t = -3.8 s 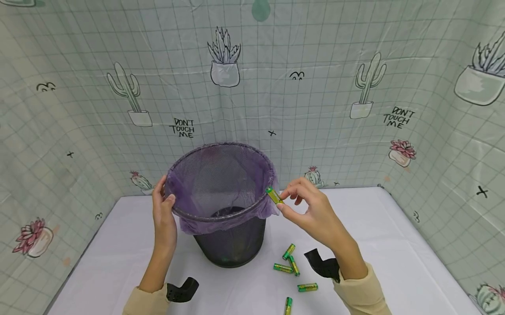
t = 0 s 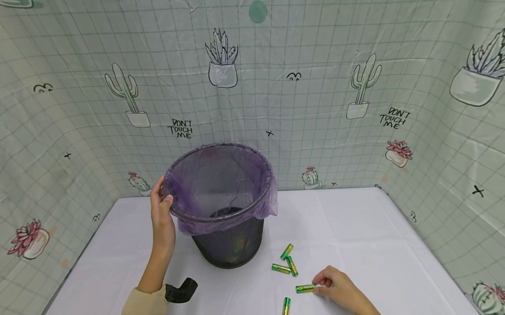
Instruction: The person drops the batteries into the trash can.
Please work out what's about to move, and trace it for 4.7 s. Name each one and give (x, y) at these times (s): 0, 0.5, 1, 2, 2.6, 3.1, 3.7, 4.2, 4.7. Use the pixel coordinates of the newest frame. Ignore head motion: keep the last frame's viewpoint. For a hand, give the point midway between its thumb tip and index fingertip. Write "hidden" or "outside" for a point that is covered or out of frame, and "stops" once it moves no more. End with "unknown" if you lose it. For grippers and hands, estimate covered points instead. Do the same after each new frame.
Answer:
green and yellow battery: (305, 289) (306, 288) (306, 289) (298, 245) (288, 217) (276, 208) (259, 205) (250, 200) hidden
right hand: (315, 285) (315, 286) (315, 286) (309, 246) (301, 220) (289, 210) (274, 207) (266, 204) (263, 204)

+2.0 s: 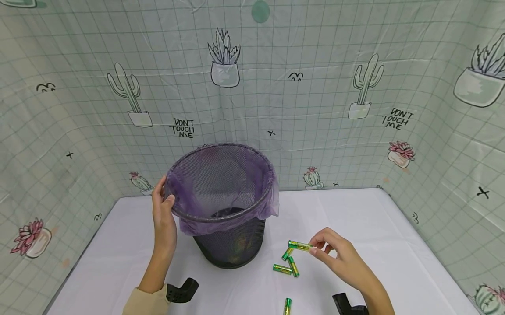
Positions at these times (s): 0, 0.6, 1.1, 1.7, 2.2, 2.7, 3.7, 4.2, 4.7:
green and yellow battery: (300, 246) (290, 217) (279, 207) (263, 204) (254, 199) hidden hidden hidden hidden
right hand: (310, 247) (303, 221) (291, 211) (276, 207) (268, 204) (265, 205) (284, 240) (288, 273) (289, 290)

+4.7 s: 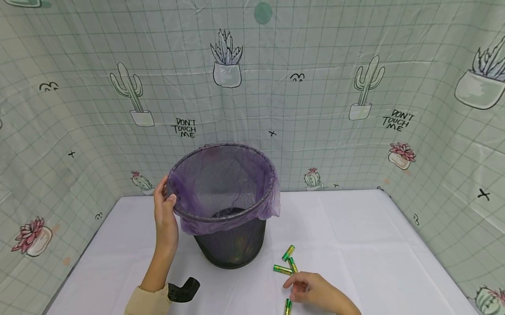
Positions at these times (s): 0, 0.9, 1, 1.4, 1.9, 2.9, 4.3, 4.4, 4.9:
green and yellow battery: (288, 307) (288, 308) (288, 308) (286, 311) (281, 309) (282, 300) (280, 234) (280, 230) (277, 215)
right hand: (289, 291) (291, 302) (291, 302) (291, 304) (292, 305) (292, 298) (290, 239) (290, 236) (287, 221)

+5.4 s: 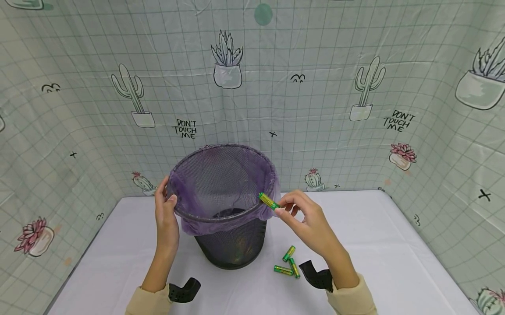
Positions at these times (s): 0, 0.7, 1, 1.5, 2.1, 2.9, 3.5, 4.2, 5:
green and yellow battery: (269, 202) (256, 195) hidden hidden hidden hidden hidden hidden hidden
right hand: (279, 210) (270, 201) (269, 201) (279, 212) (289, 232) (295, 256) (295, 269) (297, 272) (299, 275)

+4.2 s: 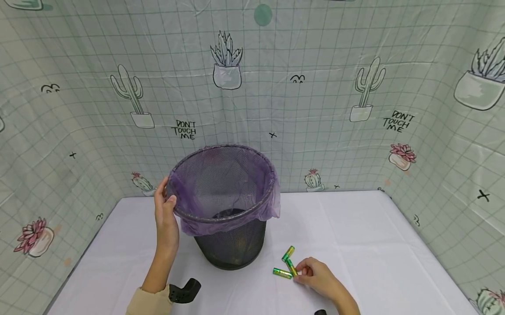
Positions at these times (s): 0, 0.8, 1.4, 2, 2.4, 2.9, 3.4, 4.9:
green and yellow battery: (291, 268) (290, 271) (291, 269) (292, 246) (293, 229) (289, 206) (272, 194) hidden
right hand: (296, 272) (298, 275) (299, 270) (301, 250) (301, 234) (299, 213) (282, 201) (266, 202)

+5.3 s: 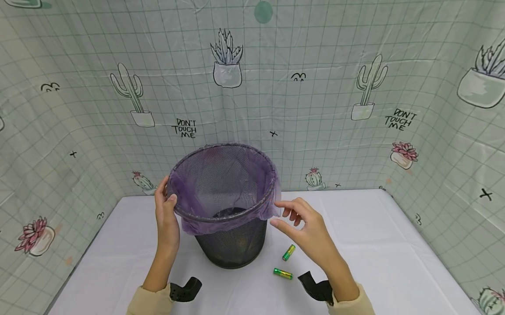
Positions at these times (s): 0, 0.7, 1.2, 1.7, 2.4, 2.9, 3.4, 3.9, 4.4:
green and yellow battery: (282, 273) (282, 273) (282, 273) (282, 273) (282, 273) (283, 274) (283, 274) (284, 274) (287, 260)
right hand: (276, 214) (287, 241) (290, 251) (290, 257) (289, 270) (291, 276) (292, 276) (293, 274) (296, 261)

